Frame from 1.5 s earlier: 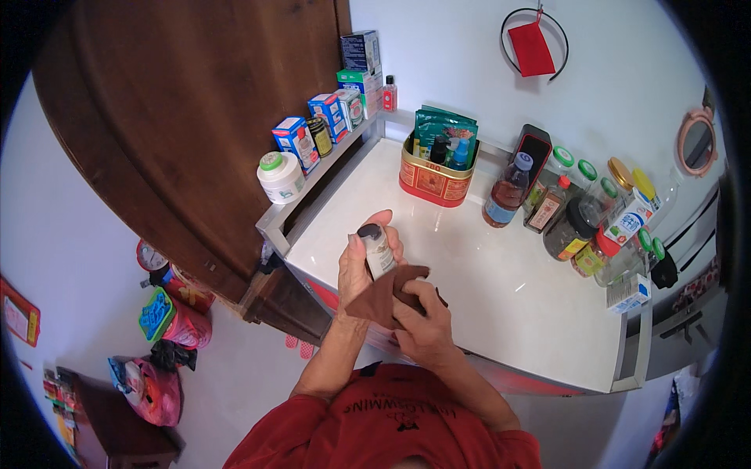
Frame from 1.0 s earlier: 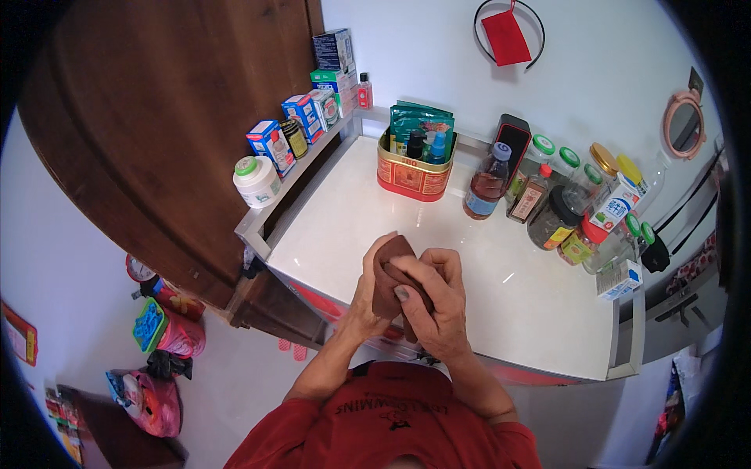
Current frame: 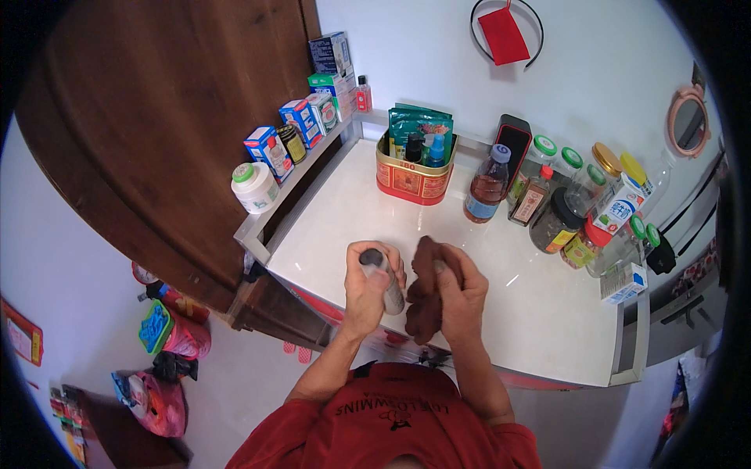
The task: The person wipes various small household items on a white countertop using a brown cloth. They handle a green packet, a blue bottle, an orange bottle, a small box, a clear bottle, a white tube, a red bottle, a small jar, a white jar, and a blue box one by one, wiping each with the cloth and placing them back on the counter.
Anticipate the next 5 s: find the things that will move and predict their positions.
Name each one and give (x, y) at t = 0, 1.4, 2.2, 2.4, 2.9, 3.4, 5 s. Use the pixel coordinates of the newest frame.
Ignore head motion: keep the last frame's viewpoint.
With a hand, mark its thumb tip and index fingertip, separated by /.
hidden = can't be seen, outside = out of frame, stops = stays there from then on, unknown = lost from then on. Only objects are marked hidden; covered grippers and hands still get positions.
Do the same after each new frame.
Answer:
brown cloth: (425, 290) (374, 263) (368, 305) (358, 293) (368, 322) (405, 288) (407, 288)
white bottle with dark cap: (384, 280) (357, 276) (322, 262) (335, 258) (342, 265) (365, 284) (367, 78)
left hand: (390, 274)/(381, 245) (350, 263)/(350, 223) (292, 237)/(336, 213) (305, 239)/(345, 218) (316, 245)/(358, 225) (332, 256)/(375, 235) (381, 83)/(361, 77)
right hand: (429, 268)/(427, 248) (378, 257)/(374, 239) (382, 308)/(377, 281) (369, 306)/(369, 275) (369, 322)/(367, 299) (402, 298)/(408, 264) (417, 300)/(419, 279)

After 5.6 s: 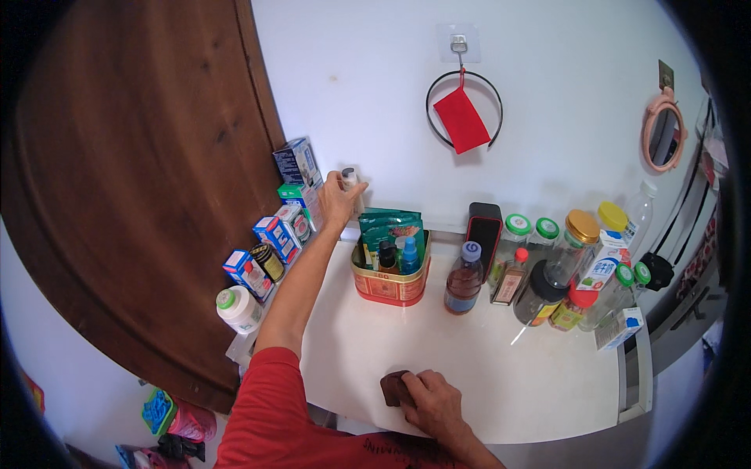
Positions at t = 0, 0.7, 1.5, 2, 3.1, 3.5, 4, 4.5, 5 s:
brown cloth: (395, 388) (395, 388) (396, 387) (396, 387) (376, 365) (409, 389) (414, 396) (407, 380) (392, 394)
small red bottle with black cap: (335, 197) (335, 197) (334, 198) (335, 196) (356, 316) (371, 390) (374, 394) (386, 402) (368, 384)
left hand: (366, 186)/(345, 183) (368, 199)/(352, 192) (343, 202)/(322, 186) (343, 200)/(329, 195) (378, 372)/(358, 333) (383, 399)/(359, 368) (385, 401)/(366, 385) (388, 401)/(384, 391) (368, 391)/(368, 374)
right hand: (405, 399)/(407, 380) (405, 399)/(408, 382) (406, 398)/(407, 380) (405, 396)/(409, 380) (378, 369)/(383, 348) (399, 370)/(390, 354) (415, 367)/(400, 357) (401, 371)/(398, 356) (382, 387)/(378, 363)

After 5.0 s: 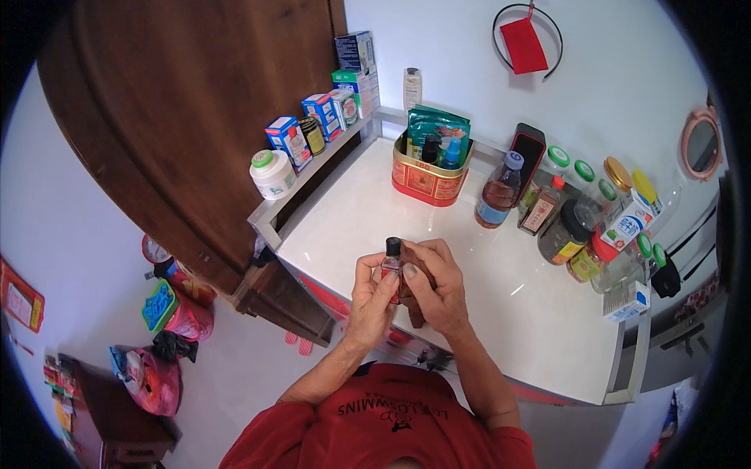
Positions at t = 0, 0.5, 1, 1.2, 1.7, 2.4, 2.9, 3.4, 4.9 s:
brown cloth: (414, 281) (386, 316) (398, 286) (415, 269) (406, 262) (396, 268) (387, 285) (392, 275) (400, 281)
small red bottle with black cap: (391, 267) (375, 258) (366, 249) (372, 256) (391, 267) (379, 238) (371, 248) (367, 242) (373, 172)
left hand: (389, 275)/(391, 259) (364, 256)/(377, 244) (350, 243)/(367, 233) (359, 246)/(377, 235) (375, 250)/(402, 243) (357, 233)/(387, 229) (351, 237)/(377, 239) (345, 230)/(376, 230) (376, 163)/(378, 163)
right hand: (406, 271)/(407, 244) (394, 307)/(379, 287) (398, 293)/(383, 274) (410, 274)/(404, 244) (408, 266)/(405, 245) (389, 287)/(383, 264) (396, 294)/(384, 275) (385, 300)/(376, 272) (403, 291)/(406, 264)

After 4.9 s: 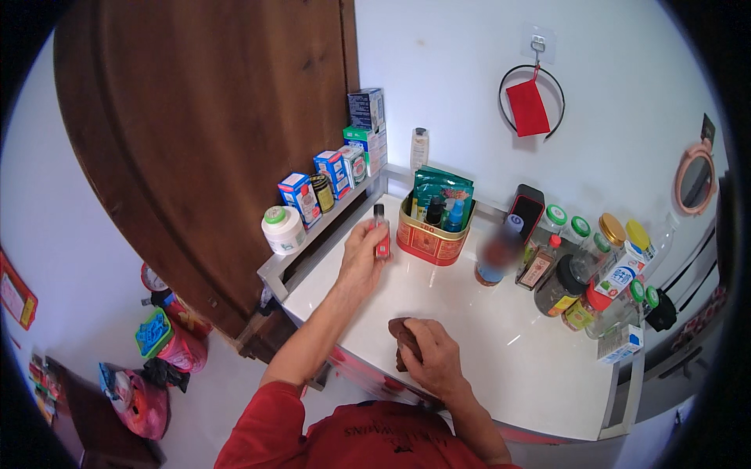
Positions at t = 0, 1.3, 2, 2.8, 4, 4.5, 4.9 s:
brown cloth: (402, 338) (391, 338) (392, 339) (386, 344) (463, 320) (454, 322) (439, 318)
small red bottle with black cap: (381, 234) (399, 158) stops
small jar with green lid: (275, 216) (275, 216) (275, 216) (274, 217) (416, 285) (420, 297) (417, 325)
wide white jar: (284, 232) (284, 232) (284, 232) (285, 235) (417, 300) (420, 309) (421, 306)
left hand: (384, 224)/(385, 223) (397, 160)/(390, 151) (393, 170)/(387, 151) (299, 246)/(259, 228) (429, 319)/(402, 279) (431, 319)/(413, 284) (429, 326)/(424, 301)
right hand: (405, 346)/(409, 323) (396, 352)/(396, 336) (397, 355)/(397, 335) (393, 358)/(391, 340) (460, 324)/(473, 302) (453, 327)/(466, 305) (437, 335)/(442, 307)

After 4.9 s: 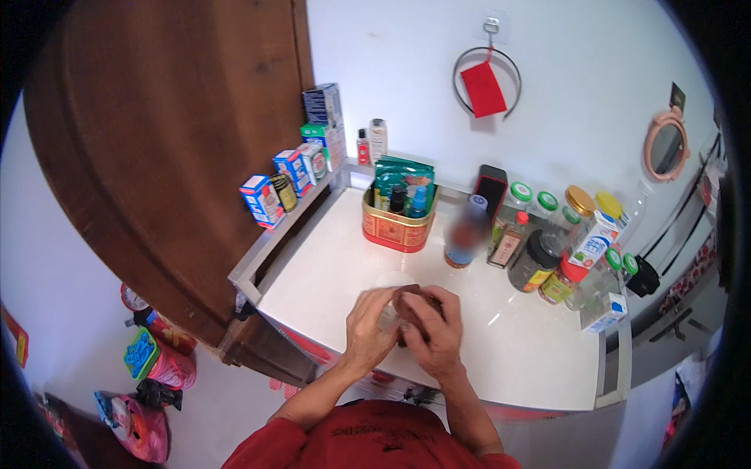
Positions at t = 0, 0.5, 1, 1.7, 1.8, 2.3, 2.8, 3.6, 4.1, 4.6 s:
brown cloth: (411, 305) (405, 316) (428, 329) (429, 343) (411, 334) (417, 361) (410, 371) (431, 359) (402, 371) (400, 352)
small jar with green lid: (390, 314) (404, 320) (420, 326) (401, 329) (402, 332) (412, 354) (388, 345) (415, 350) (368, 306) (397, 316)
left hand: (403, 314)/(394, 289) (406, 332)/(405, 306) (424, 342)/(416, 311) (411, 345)/(405, 316) (408, 349)/(405, 317) (415, 368)/(409, 332) (400, 358)/(389, 330) (417, 367)/(411, 331) (384, 324)/(369, 300) (393, 331)/(397, 310)
right hand: (411, 321)/(412, 294) (400, 344)/(397, 321) (439, 311)/(421, 294) (432, 356)/(433, 327) (411, 356)/(411, 325) (435, 354)/(410, 325) (425, 348)/(405, 339) (442, 327)/(417, 322) (411, 366)/(402, 347) (407, 355)/(401, 338)

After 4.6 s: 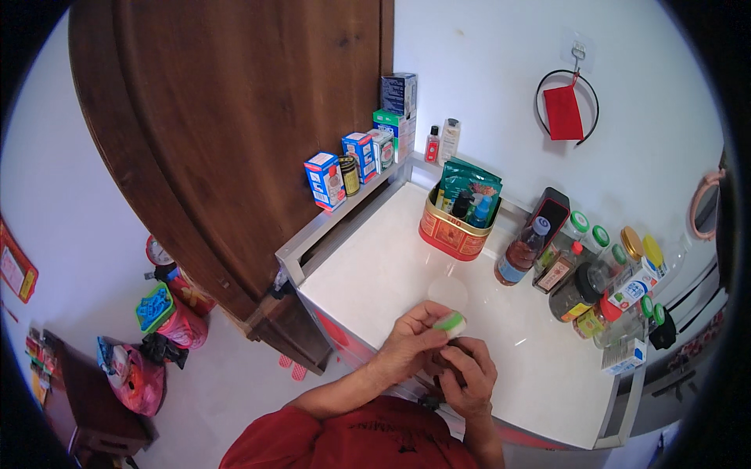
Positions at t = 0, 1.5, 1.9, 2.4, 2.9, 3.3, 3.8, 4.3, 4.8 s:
brown cloth: (444, 361) (464, 344) (466, 342) (463, 343) (468, 340) (492, 349) (447, 289) (432, 303) (461, 308)
small jar with green lid: (449, 325) (392, 69) stops
wide white jar: (447, 295) (447, 295) (447, 295) (447, 295) (447, 295) (452, 304) (443, 314) (446, 310) (451, 331)
left hand: (441, 339)/(448, 318) (400, 70)/(385, 60) (398, 68)/(390, 65) (416, 86)/(403, 75) (432, 325)/(426, 254) (454, 331)/(450, 285) (462, 332)/(451, 292) (460, 338)/(442, 283) (464, 357)/(451, 284)
right hand: (448, 365)/(449, 347) (465, 357)/(471, 339) (468, 351)/(476, 333) (463, 357)/(471, 339) (465, 353)/(473, 333) (496, 342)/(509, 330) (448, 302)/(454, 289) (439, 323)/(440, 309) (480, 285)/(466, 289)

